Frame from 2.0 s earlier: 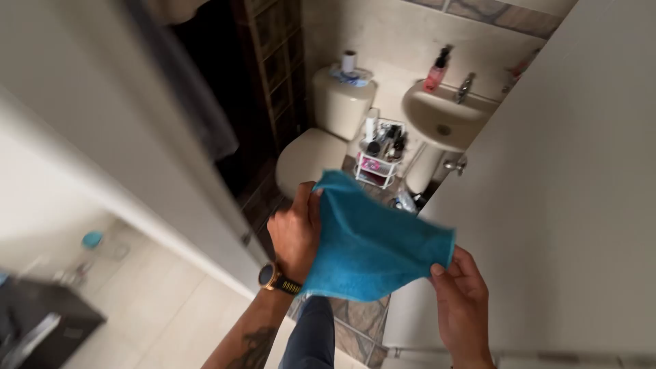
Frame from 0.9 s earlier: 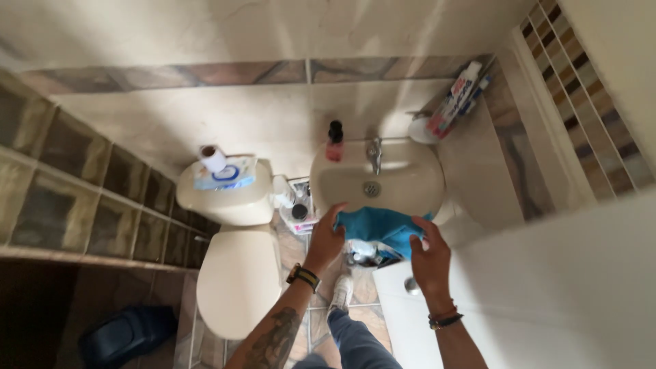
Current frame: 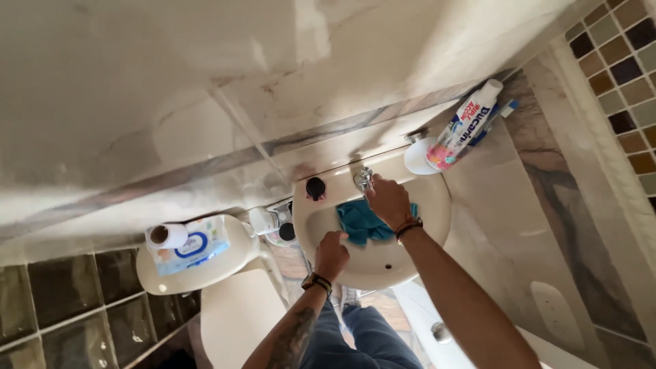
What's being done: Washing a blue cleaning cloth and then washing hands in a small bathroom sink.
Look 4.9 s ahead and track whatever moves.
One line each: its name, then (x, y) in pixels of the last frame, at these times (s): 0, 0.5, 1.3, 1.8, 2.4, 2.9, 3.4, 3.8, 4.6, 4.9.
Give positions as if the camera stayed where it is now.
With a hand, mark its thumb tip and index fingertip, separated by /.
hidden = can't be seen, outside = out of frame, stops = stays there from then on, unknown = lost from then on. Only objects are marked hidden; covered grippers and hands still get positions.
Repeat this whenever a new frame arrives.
blue cleaning cloth: (361, 221) (361, 221) (359, 221) (368, 220) (373, 208) (352, 225) (361, 223) (365, 217) (371, 233) (371, 237)
left hand: (340, 246)/(345, 234) (342, 237)/(348, 232) (344, 230)/(348, 229) (366, 210)/(365, 208) (372, 211)/(375, 212) (351, 222)/(354, 219) (362, 201)/(366, 205) (368, 205)/(372, 208) (378, 208)/(378, 205) (375, 217)/(377, 220)
right hand: (367, 188)/(374, 185) (374, 191)/(373, 183) (366, 217)/(367, 217) (381, 223)/(380, 217) (377, 214)/(374, 207) (355, 209)/(349, 207) (363, 221)/(372, 211) (375, 218)/(373, 208) (373, 238)/(376, 224) (380, 238)/(377, 227)

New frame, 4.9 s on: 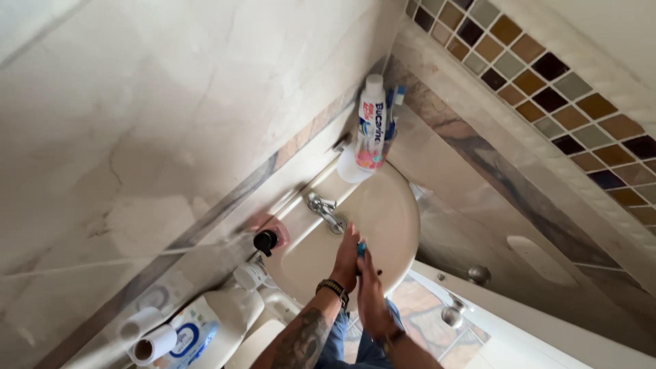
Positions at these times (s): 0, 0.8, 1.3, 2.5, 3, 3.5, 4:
blue cleaning cloth: (361, 249) (356, 253) (371, 245) hidden (367, 254) (378, 248) (397, 222)
left hand: (354, 230)/(359, 230) (349, 228)/(353, 222) (364, 238)/(376, 230) (359, 239)/(360, 228) (360, 229)/(352, 212) (359, 224)/(358, 206) (337, 238)/(351, 242)
right hand: (366, 250)/(361, 238) (361, 258)/(360, 241) (380, 238)/(370, 226) (373, 259)/(368, 243) (375, 251)/(365, 237) (382, 234)/(375, 231) (387, 201)/(389, 224)

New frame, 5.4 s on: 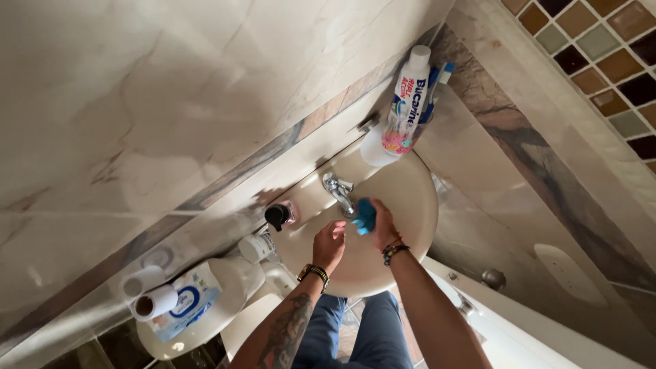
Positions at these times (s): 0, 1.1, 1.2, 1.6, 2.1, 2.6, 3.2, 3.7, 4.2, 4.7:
blue cleaning cloth: (365, 215) (360, 223) (363, 221) (356, 226) (356, 222) (351, 232) (357, 221) (351, 224) (359, 222) (361, 216)
left hand: (343, 231)/(343, 222) (348, 215)/(346, 212) (352, 221)/(348, 217) (340, 209)/(345, 214) (345, 217)/(348, 218) (354, 223)/(353, 221) (338, 220)/(340, 214) (341, 215)/(340, 219) (342, 210)/(345, 214) (339, 221)/(337, 220)
right hand: (372, 197)/(361, 199) (369, 204)/(367, 206) (372, 206)/(370, 203) (372, 205)/(368, 210) (355, 218)/(357, 213) (357, 207)/(354, 217) (380, 206)/(379, 202) (363, 213)/(362, 217) (370, 215)/(372, 209) (375, 211)/(372, 210)

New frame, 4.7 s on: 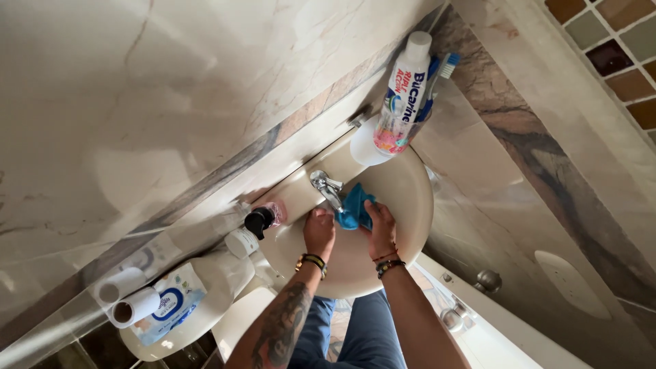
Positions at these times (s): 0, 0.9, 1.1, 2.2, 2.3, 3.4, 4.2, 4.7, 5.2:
blue cleaning cloth: (355, 208) (346, 215) (345, 209) (355, 233) (357, 227) (355, 248) (361, 230) (361, 226) (352, 236)
left hand: (332, 212)/(329, 211) (333, 202)/(339, 202) (332, 199)/(340, 195) (348, 211)/(360, 215) (349, 216)/(365, 217) (350, 215)/(353, 201) (356, 207)/(364, 195) (352, 211)/(363, 196) (345, 218)/(357, 204)
right hand: (369, 203)/(366, 202) (355, 199)/(349, 200) (349, 201)/(344, 191) (365, 225)/(355, 213) (368, 220)/(356, 209) (360, 237)/(360, 211) (369, 230)/(369, 203) (369, 215)/(366, 190) (363, 233)/(362, 205)

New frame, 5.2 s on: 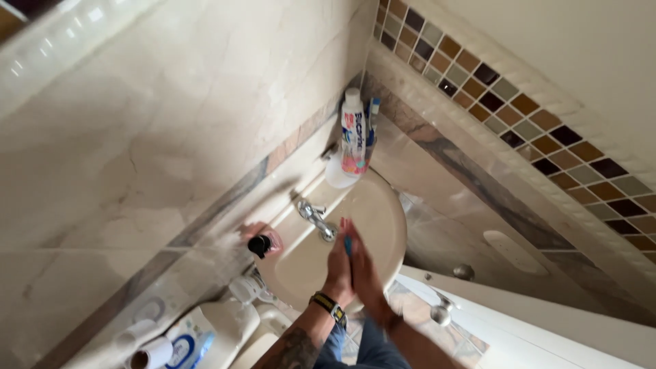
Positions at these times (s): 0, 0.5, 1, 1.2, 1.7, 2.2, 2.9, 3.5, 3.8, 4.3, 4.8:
blue cleaning cloth: (348, 246) (350, 252) (364, 236) (362, 231) (373, 209) (378, 195) (372, 204) (336, 230) (339, 228) stops
left hand: (339, 232)/(347, 221) (339, 224)/(342, 207) (345, 216)/(334, 193) (334, 214)/(340, 197) (325, 230)/(348, 229) (315, 235)/(334, 234) (321, 239)/(337, 242) (337, 238)/(326, 235) (328, 236)/(326, 232) (331, 227)/(331, 224) (339, 237)/(333, 228)
right hand: (356, 238)/(351, 218) (356, 253)/(352, 225) (360, 241)/(355, 231) (363, 224)/(359, 216) (358, 191)/(364, 206) (370, 172)/(370, 193) (361, 190)/(363, 206) (336, 234)/(338, 217) (350, 224)/(348, 217) (348, 223)/(348, 220) (353, 217)/(354, 219)

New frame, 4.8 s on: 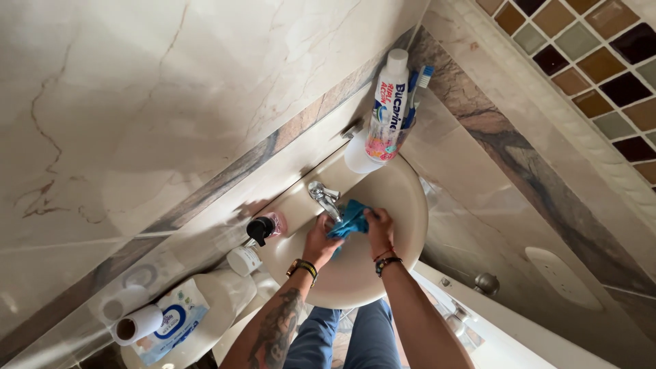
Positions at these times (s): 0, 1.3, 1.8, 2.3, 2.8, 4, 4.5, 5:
blue cleaning cloth: (350, 220) (342, 235) (341, 229) (352, 220) (348, 230) (343, 231) (339, 236) (340, 237)
left hand: (343, 233)/(337, 222) (331, 223)/(335, 221) (336, 226)/(333, 221) (332, 221)/(333, 218) (339, 229)/(332, 215) (345, 220)/(344, 220) (336, 219)/(338, 217) (338, 218)/(339, 217)
right hand: (362, 212)/(362, 214) (343, 231)/(347, 218) (350, 223)/(350, 221) (363, 219)/(360, 215) (344, 236)/(346, 215) (353, 229)/(351, 221) (337, 206)/(337, 195) (334, 209)/(336, 201)

